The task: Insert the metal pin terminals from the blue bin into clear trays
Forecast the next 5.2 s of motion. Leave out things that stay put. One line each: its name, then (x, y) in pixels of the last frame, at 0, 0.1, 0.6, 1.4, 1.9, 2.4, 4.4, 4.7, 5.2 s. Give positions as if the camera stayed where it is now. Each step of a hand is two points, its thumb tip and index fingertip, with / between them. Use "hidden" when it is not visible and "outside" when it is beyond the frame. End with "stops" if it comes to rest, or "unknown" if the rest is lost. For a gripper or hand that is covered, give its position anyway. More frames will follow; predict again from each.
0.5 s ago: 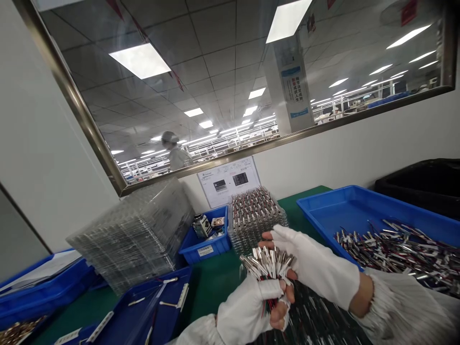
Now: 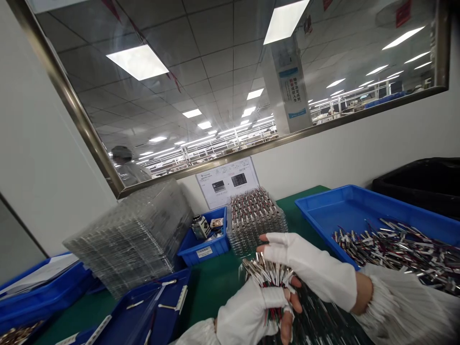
bundle of metal pin terminals: (270, 273) (271, 273) (274, 275) (275, 284) (275, 288) (276, 286) (264, 299) (264, 301) (263, 290)
left hand: (290, 295)/(299, 285) (290, 295)/(300, 292) (292, 292)/(305, 312) (299, 304)/(311, 320) (301, 316)/(311, 323) (305, 319)/(314, 311) (267, 301)/(270, 283) (271, 300)/(273, 276) (269, 301)/(272, 294)
right hand: (267, 245)/(262, 241) (268, 251)/(262, 240) (280, 226)/(262, 238) (266, 258)/(258, 246) (265, 262)/(258, 258) (272, 249)/(262, 255) (270, 314)/(250, 247) (271, 311)/(250, 248) unknown

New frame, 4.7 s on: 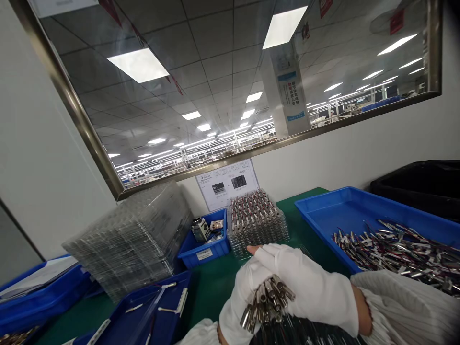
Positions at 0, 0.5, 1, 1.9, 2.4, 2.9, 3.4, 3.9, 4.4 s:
bundle of metal pin terminals: (267, 301) (264, 290) (264, 290) (274, 288) (274, 285) (251, 256) (254, 258) (252, 259) (247, 258)
left hand: (273, 300)/(275, 276) (271, 301)/(273, 295) (269, 298)/(271, 294) (269, 286)/(276, 271) (272, 285)/(274, 273) (263, 258)/(268, 259) (268, 263)/(270, 269) (267, 260)/(271, 268) (263, 258)/(268, 262)

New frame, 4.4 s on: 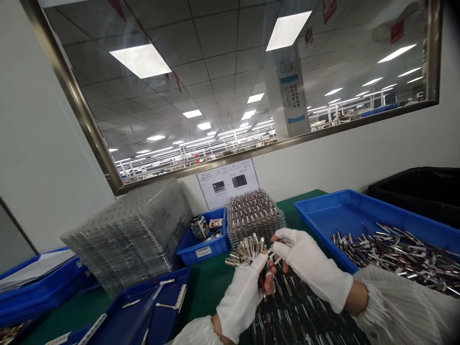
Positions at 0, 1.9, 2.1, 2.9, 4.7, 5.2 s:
bundle of metal pin terminals: (249, 254) (252, 258) (254, 257) (262, 262) (260, 266) (271, 300)
left hand: (265, 254)/(269, 259) (262, 256)/(267, 260) (262, 255)/(271, 261) (275, 265)/(282, 271) (277, 267)/(278, 279) unknown

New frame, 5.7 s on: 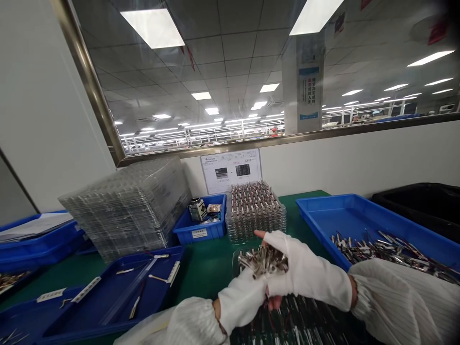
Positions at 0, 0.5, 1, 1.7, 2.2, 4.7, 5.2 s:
bundle of metal pin terminals: (263, 262) (258, 253) (254, 249) (254, 251) hidden hidden hidden
metal pin terminal: hidden hidden hidden (275, 240) (281, 228) hidden hidden
metal pin terminal: hidden hidden hidden hidden hidden (274, 245) (278, 235)
left hand: (276, 285)/(269, 285) (274, 271)/(266, 279) (269, 246)/(272, 262) (270, 250)/(272, 265) unknown
right hand: (270, 292)/(257, 233) (271, 259)/(262, 236) (272, 242)/(268, 236) (273, 241)/(273, 238) (281, 226)/(282, 225) (272, 247)/(273, 246) (281, 233)/(283, 228)

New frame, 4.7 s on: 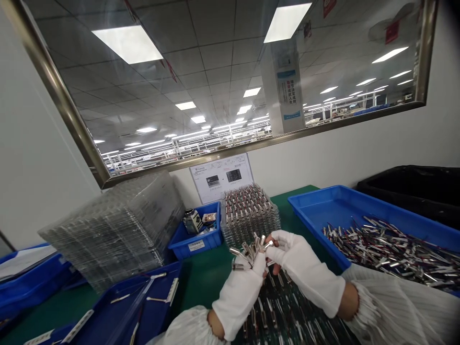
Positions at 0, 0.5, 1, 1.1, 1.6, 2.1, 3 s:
bundle of metal pin terminals: hidden hidden (231, 245) (231, 245) (237, 246) (248, 257) (253, 259)
metal pin terminal: (267, 246) (270, 236) hidden hidden hidden hidden hidden
right hand: (265, 249)/(266, 248) (272, 234)/(273, 229) (279, 301)/(277, 305) (282, 309)/(284, 312) (281, 293)/(286, 290) (272, 267)/(260, 244) (275, 247)/(270, 244)

